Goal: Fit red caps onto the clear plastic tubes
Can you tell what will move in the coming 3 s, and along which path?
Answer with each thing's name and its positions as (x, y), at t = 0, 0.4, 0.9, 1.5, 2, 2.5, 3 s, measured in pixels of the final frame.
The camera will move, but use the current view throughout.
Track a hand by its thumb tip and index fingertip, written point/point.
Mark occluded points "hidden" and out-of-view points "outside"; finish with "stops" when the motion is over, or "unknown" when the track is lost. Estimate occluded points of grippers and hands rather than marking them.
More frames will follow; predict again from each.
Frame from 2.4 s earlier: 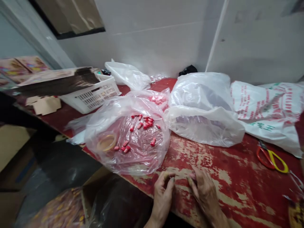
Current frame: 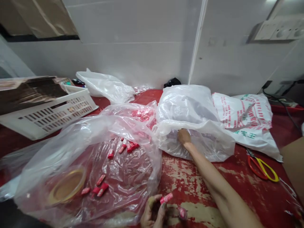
red cap with pink tip: hidden (167, 204) (167, 204) (176, 219) (196, 227) outside outside
clear plastic tube: hidden hidden (191, 212) (195, 208) (210, 223) outside outside
right hand: (176, 132)/(178, 132) (184, 145)/(184, 136) (188, 219)/(183, 200) (197, 196)/(194, 190) (212, 226)/(211, 214) outside/(203, 227) outside

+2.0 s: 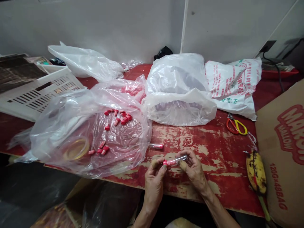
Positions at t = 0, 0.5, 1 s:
clear plastic tube: (179, 160) (180, 165) (177, 166)
left hand: (165, 165)/(163, 159) (169, 167)/(169, 162) (166, 167)/(166, 166)
right hand: (180, 161)/(181, 156) (176, 167)/(176, 164) (177, 170)/(174, 166)

